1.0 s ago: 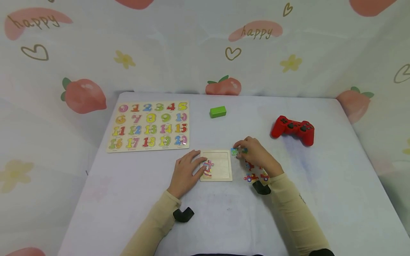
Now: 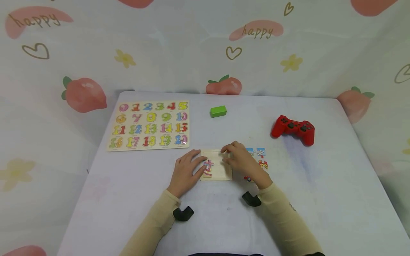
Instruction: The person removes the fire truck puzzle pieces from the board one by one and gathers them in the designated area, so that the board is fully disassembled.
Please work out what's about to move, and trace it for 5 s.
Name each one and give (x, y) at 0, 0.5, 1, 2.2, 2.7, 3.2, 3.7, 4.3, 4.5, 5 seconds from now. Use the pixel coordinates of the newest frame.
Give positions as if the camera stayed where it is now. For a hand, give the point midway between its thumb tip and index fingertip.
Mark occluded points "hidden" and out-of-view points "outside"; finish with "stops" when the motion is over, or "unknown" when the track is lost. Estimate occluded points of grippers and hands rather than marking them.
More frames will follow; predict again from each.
red, white and blue fire truck puzzle piece: (208, 164) (208, 164) (207, 164) (207, 164) (238, 159) (237, 164) stops
right hand: (221, 157) (208, 164) (207, 164) (211, 162) (240, 157) (238, 162) (238, 165) (236, 165) (225, 168) (208, 174)

